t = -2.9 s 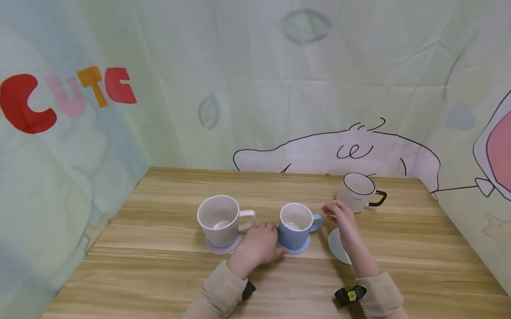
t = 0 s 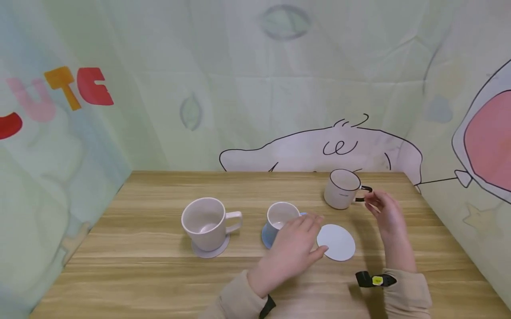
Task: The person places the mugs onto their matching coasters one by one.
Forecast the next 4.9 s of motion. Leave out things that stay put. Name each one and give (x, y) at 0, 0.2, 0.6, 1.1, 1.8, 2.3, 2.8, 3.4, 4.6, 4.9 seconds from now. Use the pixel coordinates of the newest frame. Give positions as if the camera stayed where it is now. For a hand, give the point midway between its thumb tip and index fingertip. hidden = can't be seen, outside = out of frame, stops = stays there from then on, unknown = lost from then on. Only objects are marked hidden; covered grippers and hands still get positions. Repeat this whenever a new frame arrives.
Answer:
left hand: (314, 230) (318, 232) (323, 235) (321, 232) (317, 237) (313, 240) stops
right hand: (361, 190) (361, 190) (362, 190) (362, 190) (362, 189) (364, 189) (365, 190) (362, 188) (353, 180) (350, 182)

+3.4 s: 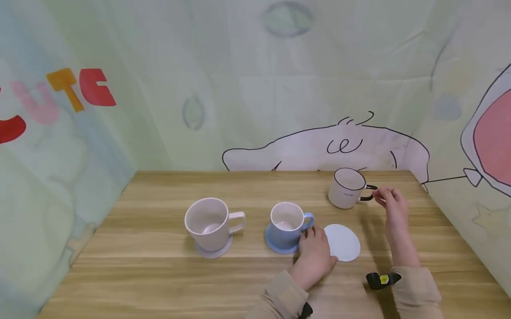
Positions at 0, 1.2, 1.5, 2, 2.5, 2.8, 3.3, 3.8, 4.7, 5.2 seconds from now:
right hand: (367, 187) (358, 179) (354, 181) (352, 184) (353, 186) (353, 186) (354, 184) (354, 185) (362, 186) (362, 190)

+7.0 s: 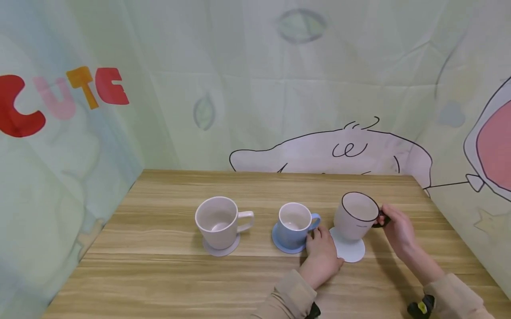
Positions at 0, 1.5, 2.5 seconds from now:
white mug with black rim and handle: (356, 215) (352, 232) (354, 232)
right hand: (370, 209) (366, 221) (360, 222)

